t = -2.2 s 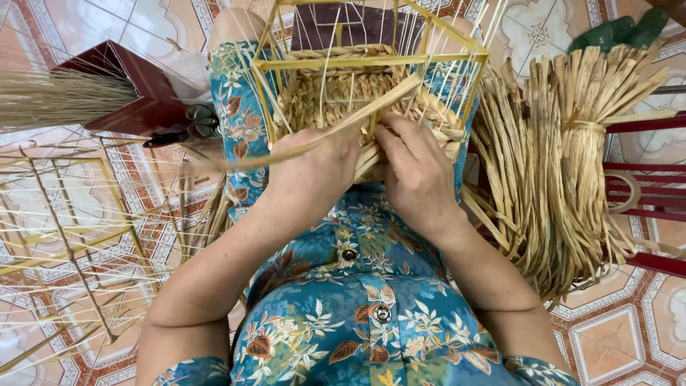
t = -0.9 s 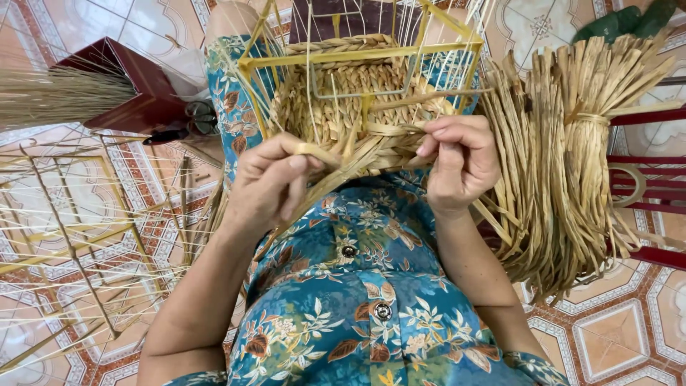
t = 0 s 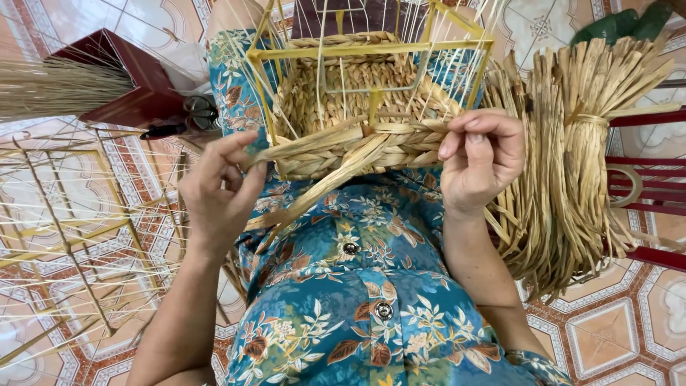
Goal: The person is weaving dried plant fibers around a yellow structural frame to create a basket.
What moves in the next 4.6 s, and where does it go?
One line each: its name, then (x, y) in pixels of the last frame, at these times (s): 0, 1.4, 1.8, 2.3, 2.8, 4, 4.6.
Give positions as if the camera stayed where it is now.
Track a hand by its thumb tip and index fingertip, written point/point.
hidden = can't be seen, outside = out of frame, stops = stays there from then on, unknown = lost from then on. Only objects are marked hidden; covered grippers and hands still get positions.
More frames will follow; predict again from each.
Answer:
dried fiber strand: (305, 145) (282, 88) (306, 157) (299, 132) (263, 154) (333, 203) (317, 157)
left hand: (261, 168)/(253, 138) (348, 165)/(348, 137) (347, 147)/(351, 138) (322, 160)/(293, 129) (335, 180)/(323, 157) (314, 154)/(332, 129) (315, 193)/(303, 136)
right hand: (481, 130)/(479, 127) (367, 127)/(369, 114) (380, 120)/(372, 111) (359, 121)/(348, 110) (355, 124)/(362, 116) (316, 146)/(322, 120) (337, 122)/(340, 111)

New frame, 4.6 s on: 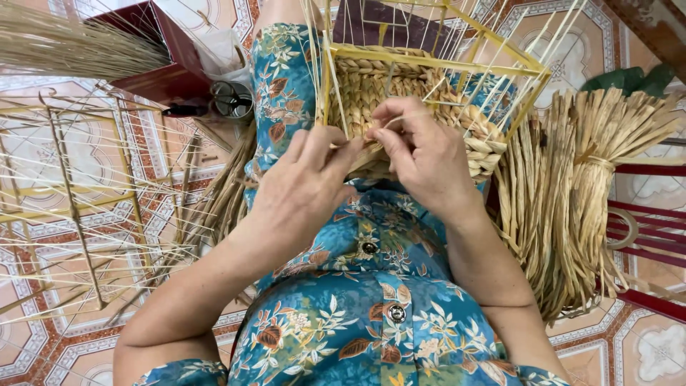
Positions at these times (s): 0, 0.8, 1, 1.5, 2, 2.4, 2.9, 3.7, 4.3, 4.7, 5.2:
woven basket on yellow frame: (420, 94) (423, 93) (424, 92) (425, 91) (418, 88) (428, 104) (426, 99) (428, 103) (435, 103) (437, 106) (417, 99)
dried fiber strand: (359, 155) (303, 96) (283, 101) (245, 139) (293, 133) (297, 159) (303, 182) (301, 184) (305, 173) (332, 136) (426, 149)
left hand: (354, 190)/(355, 132) (345, 134)/(345, 138) (355, 117)/(352, 110) (322, 146)/(293, 94) (323, 178)/(309, 144) (257, 217)/(255, 209) (325, 117)/(343, 95) (205, 104)/(226, 100) (300, 192)/(282, 145) (321, 127)/(314, 127) (283, 62)/(267, 32)
right hand: (380, 124)/(386, 114) (370, 127)/(372, 113) (378, 118)/(378, 112) (353, 141)/(346, 120) (362, 123)/(367, 116) (333, 147)/(333, 132) (346, 135)/(351, 122) (335, 144)/(341, 125) (341, 135)/(344, 122) (332, 143)/(349, 127) (563, 129)/(588, 127)

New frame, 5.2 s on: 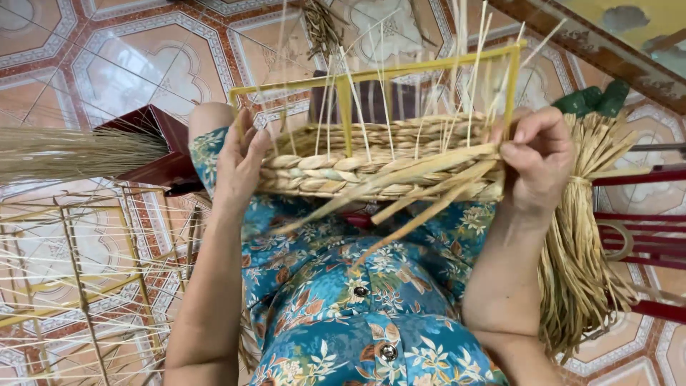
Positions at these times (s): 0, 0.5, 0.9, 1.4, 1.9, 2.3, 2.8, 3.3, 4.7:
woven basket on yellow frame: (375, 139) (349, 148) (350, 147) (337, 137) (337, 139) (332, 141) (334, 139) stops
dried fiber strand: (391, 180) (379, 192) (369, 187) (371, 134) (434, 143) (322, 146) (314, 180) (327, 183) (389, 155)
left hand: (260, 132)/(245, 110) (245, 139)/(239, 117) (272, 127)/(256, 104) (344, 116)/(368, 147) (448, 130)/(446, 125) (413, 154)/(418, 109) (441, 204)/(419, 153) (371, 100)/(394, 125) (368, 170)/(379, 146)
right hand: (502, 141)/(522, 136) (461, 147)/(456, 130) (457, 148)/(456, 132) (437, 146)/(440, 134) (453, 134)/(454, 130) (435, 143)/(425, 132) (439, 129)/(443, 120) (416, 142)/(419, 133) (435, 134)/(428, 131)

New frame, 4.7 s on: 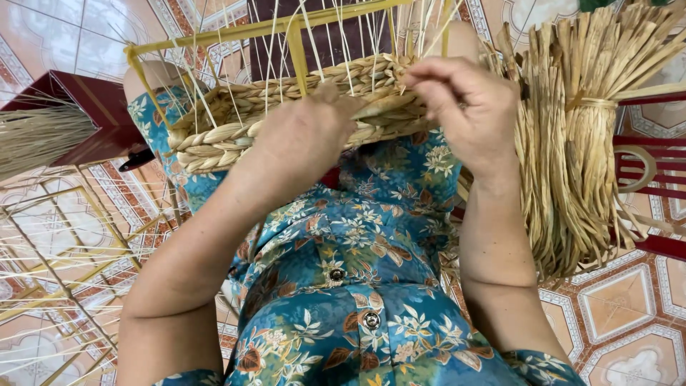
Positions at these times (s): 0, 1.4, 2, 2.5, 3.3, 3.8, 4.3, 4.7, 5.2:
woven basket on yellow frame: (302, 94) (307, 91) (307, 92) (310, 94) (314, 96) (314, 99) (319, 83) (316, 93) (316, 93)
dried fiber strand: (370, 105) (309, 116) (235, 174) (283, 162) (352, 146) (324, 182) stops
long dried fiber strand: hidden hidden hidden hidden hidden hidden hidden (541, 87) (225, 121)
left hand: (344, 128)/(356, 95) (285, 120)/(286, 102) (339, 97)/(339, 96) (356, 69)/(343, 37) (350, 118)/(337, 118) (249, 124)/(255, 119) (277, 112)/(281, 112) (414, 137)/(430, 92) (74, 83)/(117, 64)
right hand: (425, 75)/(416, 72) (382, 86)/(385, 78) (366, 110)/(362, 86) (384, 87)/(385, 76) (374, 92)/(373, 89) (524, 121)/(528, 113) (522, 116)/(525, 112) (549, 122)/(559, 107) (420, 172)/(412, 151)

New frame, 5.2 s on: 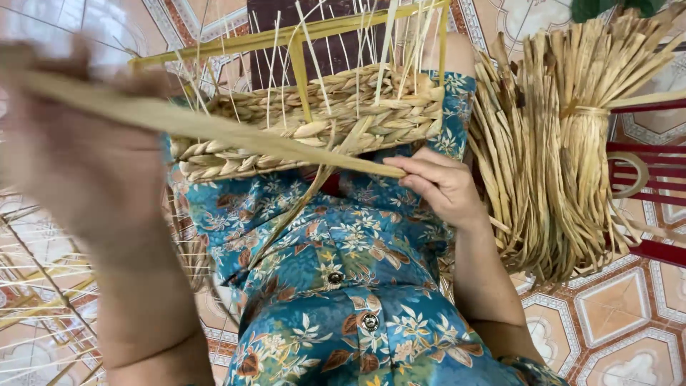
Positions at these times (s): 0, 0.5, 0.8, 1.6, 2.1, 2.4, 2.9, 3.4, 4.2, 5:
dried fiber strand: (309, 195) (309, 195) (316, 194) (336, 192) (228, 172) (146, 157) (301, 134) (278, 214) hidden hidden
long dried fiber strand: (214, 129) (209, 174) (206, 202) (227, 179) (231, 192) (251, 180) (267, 181) (282, 181) (268, 132) (158, 82)
right hand: (408, 177)/(399, 157) (446, 119)/(445, 118) (366, 93)/(363, 76) (379, 142)/(385, 135) (376, 79)/(377, 80) (344, 125)/(338, 99) (363, 92)/(362, 84) (345, 102)/(343, 97) (325, 124)/(326, 113) (342, 111)/(331, 94)

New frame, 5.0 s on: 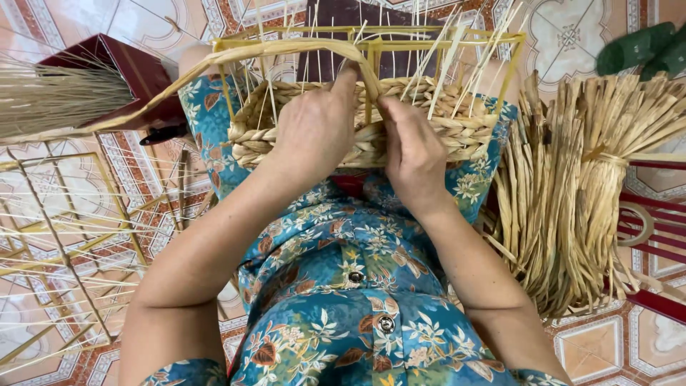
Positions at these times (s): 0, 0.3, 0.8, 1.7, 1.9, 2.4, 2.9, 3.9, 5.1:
woven basket on yellow frame: (364, 105) (360, 103) (355, 102) (356, 98) (359, 96) (361, 92) (368, 96) (369, 95) (377, 91)
long dried fiber strand: (230, 56) (249, 48) (430, 127) (423, 75) (318, 73) (220, 87) (221, 155) (125, 203) (125, 203)
left hand: (347, 105)/(346, 89) (358, 91)/(366, 78) (326, 93)/(328, 84) (325, 127)/(319, 118) (223, 101)/(236, 112) (183, 128)/(186, 124) (204, 166)/(215, 182) (303, 133)/(314, 117) (339, 132)/(342, 85)
right hand: (391, 117)/(387, 99) (380, 134)/(373, 116) (378, 126)/(377, 101) (427, 96)/(423, 85) (427, 98)/(424, 89) (433, 94)/(429, 87) (422, 99)/(420, 92) (375, 115)/(372, 84) (358, 103)/(358, 103)

